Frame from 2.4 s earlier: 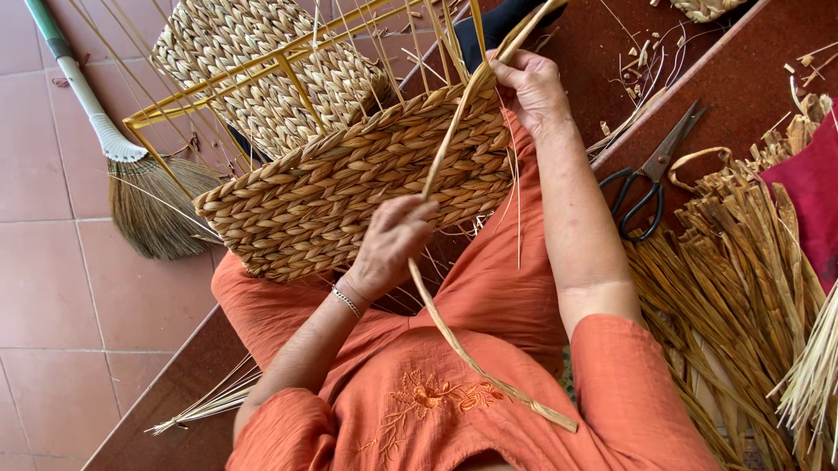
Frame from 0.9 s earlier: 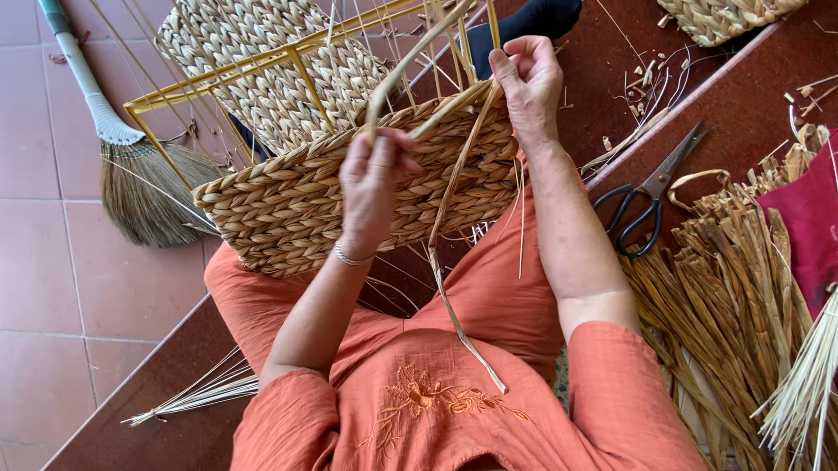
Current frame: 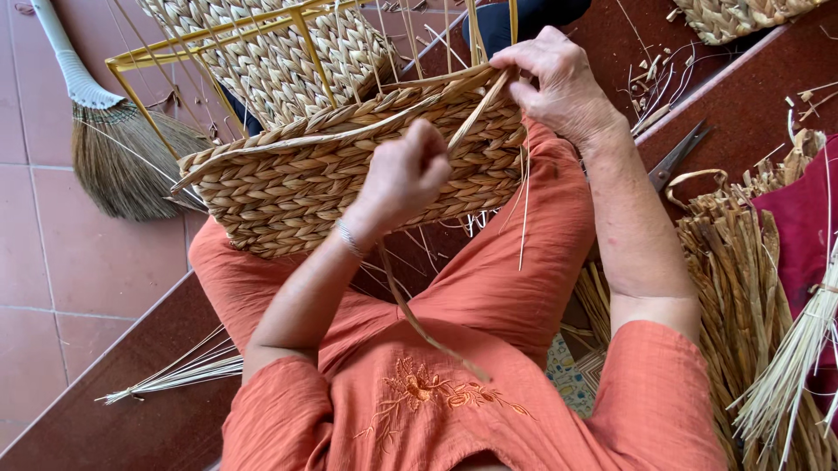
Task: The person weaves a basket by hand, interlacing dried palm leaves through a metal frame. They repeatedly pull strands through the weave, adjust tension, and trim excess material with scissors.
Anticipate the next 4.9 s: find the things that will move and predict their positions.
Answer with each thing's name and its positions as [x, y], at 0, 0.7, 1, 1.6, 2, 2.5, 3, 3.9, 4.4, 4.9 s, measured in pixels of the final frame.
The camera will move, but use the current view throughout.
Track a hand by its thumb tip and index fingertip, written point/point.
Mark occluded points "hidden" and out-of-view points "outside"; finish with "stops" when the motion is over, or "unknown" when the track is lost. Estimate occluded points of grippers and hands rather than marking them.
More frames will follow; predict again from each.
partly woven basket on yellow metal frame: [351, 154] [357, 146] [360, 145] [363, 148] [361, 144] [356, 143] [359, 144] [364, 140] [353, 135] [353, 139]
long dried palm leaf strand: [406, 196] [286, 96] [339, 122] [347, 180] [341, 175] [305, 84] [292, 48] [331, 187] hidden hidden
long dried palm leaf strand: [334, 135] [333, 146] [333, 145] [333, 150] [334, 154] [327, 155] [335, 155] hidden hidden hidden
left hand: [447, 153]/[447, 144] [504, 24]/[486, 21] [512, 14]/[495, 7] [466, 107]/[452, 61] [445, 131]/[441, 120] [454, 71]/[464, 63] [447, 31]/[457, 30] [415, 118]/[423, 96] [395, 76]/[403, 67] [465, 14]/[458, 3]
right hand: [517, 74]/[499, 57] [517, 55]/[517, 49] [521, 49]/[525, 42] [505, 66]/[500, 65] [508, 30]/[517, 13] [489, 54]/[489, 51] [494, 55]/[491, 50] [491, 41]/[501, 17] [474, 65]/[468, 54] [480, 51]/[477, 49]

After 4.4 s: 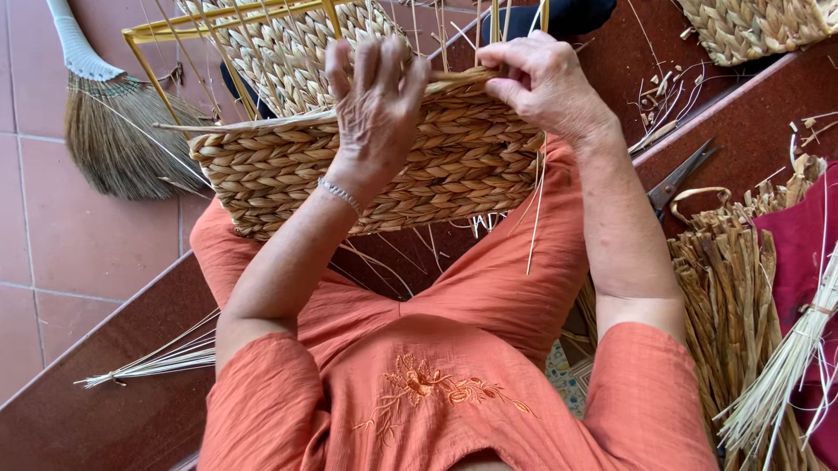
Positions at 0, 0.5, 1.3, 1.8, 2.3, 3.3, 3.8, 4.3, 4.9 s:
partly woven basket on yellow metal frame: [364, 133] [364, 137] [366, 137] [371, 132] [372, 134] [369, 132] [389, 137] [407, 115] [424, 116]
left hand: [410, 77]/[419, 68] [482, 21]/[476, 10] [390, 115]/[392, 112] [445, 128]/[435, 108] [441, 101]/[452, 78] [393, 91]/[383, 73] [352, 99]/[342, 102] [330, 96]/[325, 97] [378, 86]/[365, 65]
right hand: [489, 72]/[485, 60] [497, 58]/[494, 56] [473, 53]/[477, 45] [474, 66]/[464, 61] [471, 68]/[473, 66] [457, 74]/[463, 77] [542, 78]/[541, 79] [656, 257]/[662, 255] [639, 228]/[646, 227]

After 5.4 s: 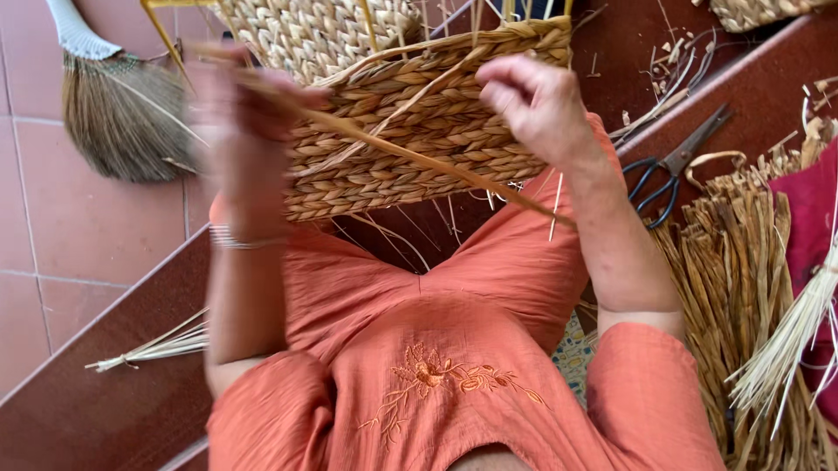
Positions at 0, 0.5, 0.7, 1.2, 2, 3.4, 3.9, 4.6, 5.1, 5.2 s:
partly woven basket on yellow metal frame: [393, 111] [390, 104] [379, 99] [382, 99] [378, 95] [393, 98] [382, 102] [391, 100] stops
long brown dried palm leaf strand: [393, 148] [260, 129] [213, 123] [323, 97] [319, 11] [309, 97] [293, 21] [300, 88] [265, 108] [285, 117]
left hand: [237, 85]/[264, 82] [138, 17]/[132, 17] [397, 37]/[388, 41] [479, 41]/[463, 30] [416, 42]/[419, 24] [364, 106]/[365, 90] [380, 47]/[394, 36] [355, 51]/[394, 51] [362, 67]/[352, 60] [349, 87]/[349, 78]
right hand: [487, 91]/[481, 76] [491, 16]/[492, 9] [487, 22]/[488, 20] [489, 13]/[495, 6] [462, 13]/[460, 11] [448, 1]/outside [438, 30]/[434, 25] [438, 13]/[438, 18] [421, 22]/[427, 32] [424, 8]/[427, 22]

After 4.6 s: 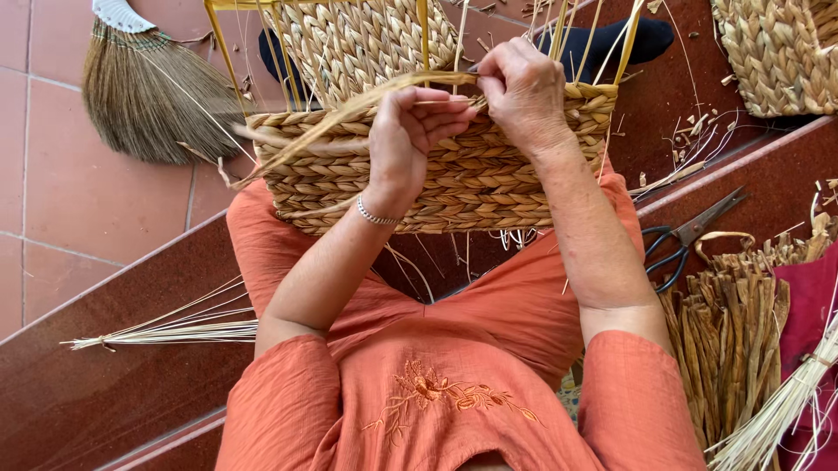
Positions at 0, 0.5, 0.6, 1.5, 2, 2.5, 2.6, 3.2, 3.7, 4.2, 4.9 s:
partly woven basket on yellow metal frame: [427, 136] [428, 137] [428, 137] [433, 138] [444, 136] [432, 137] stops
long brown dried palm leaf strand: [347, 111] [307, 123] [324, 133] [364, 160] [378, 149] [386, 44] [412, 32] [395, 38] [345, 128] [331, 121] hidden
left hand: [409, 90]/[445, 97] [406, 101]/[399, 94] [389, 116]/[391, 108] [355, 117]/[345, 121] [389, 159]/[380, 131] [411, 99]/[423, 88] [431, 92]/[436, 84] [414, 109]/[411, 116] [373, 106]/[380, 102] [380, 133]/[378, 119] [411, 72]/[421, 61]
right hand: [486, 69]/[485, 72] [470, 74]/[473, 83] [475, 63]/[475, 74] [488, 72]/[490, 75] [489, 63]/[477, 56] [464, 87]/[465, 83] [469, 84]/[470, 81] [462, 74]/[463, 73] [459, 70]/[464, 79] [455, 62]/[439, 63] [458, 62]/[454, 49]

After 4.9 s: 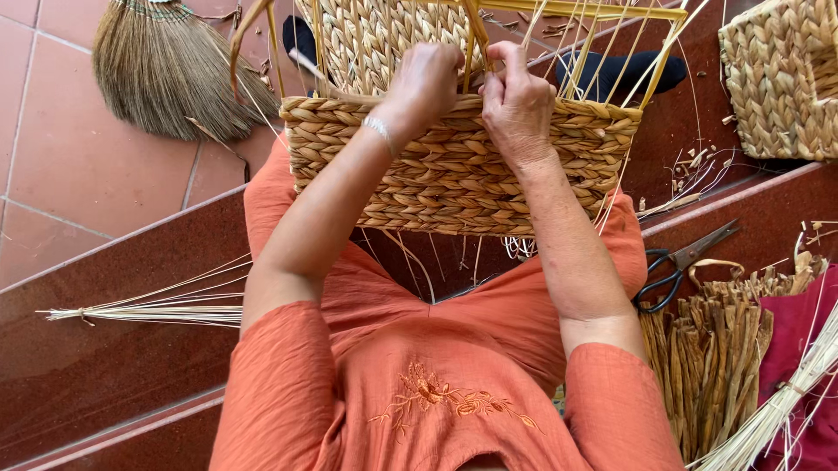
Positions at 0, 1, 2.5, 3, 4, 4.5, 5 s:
partly woven basket on yellow metal frame: [458, 139] [465, 138] [452, 138] [451, 131] [484, 137] [476, 138] [485, 141]
left hand: [444, 70]/[455, 61] [439, 65]/[445, 60] [292, 73]/[302, 80] [223, 69]/[252, 83] [235, 84]/[257, 112] [440, 75]/[433, 68] [337, 50]/[345, 25]
right hand: [493, 66]/[491, 53] [496, 78]/[492, 70] [598, 100]/[610, 93] [574, 96]/[570, 87] [473, 114]/[474, 90] [474, 86]/[474, 77] [476, 78]/[475, 79]

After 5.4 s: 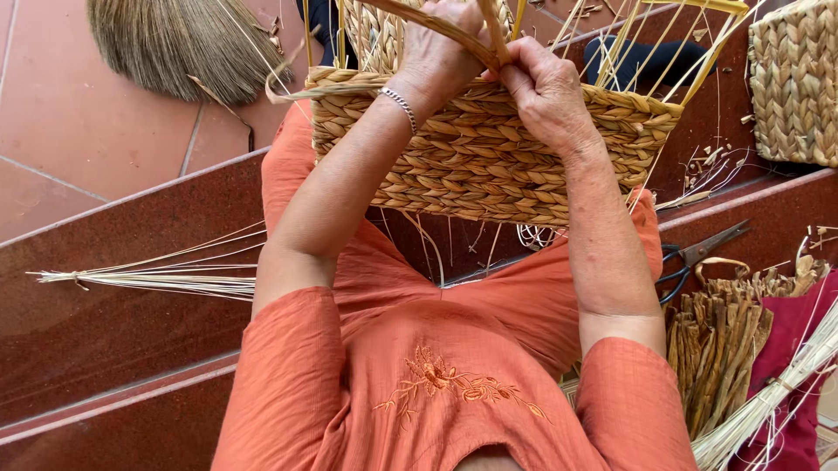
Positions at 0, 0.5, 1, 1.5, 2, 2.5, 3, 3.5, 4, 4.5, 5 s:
left hand: [486, 31]/[478, 28] [453, 90]/[452, 71] [389, 118]/[375, 115] [426, 70]/[442, 58] [400, 18]/[418, 30] [415, 83]/[390, 63] [384, 75]/[382, 65] [437, 48]/[427, 43] [426, 95]/[419, 88] [365, 81]/[355, 72] [346, 85]/[340, 83]
right hand: [499, 67]/[493, 64] [480, 67]/[477, 71] [489, 49]/[481, 37] [472, 67]/[467, 64] [469, 58]/[464, 56] [457, 62]/[458, 65] [445, 66]/[438, 62] [450, 67]/[450, 67] [437, 59]/[435, 57] [435, 50]/[444, 45] [420, 92]/[412, 78]

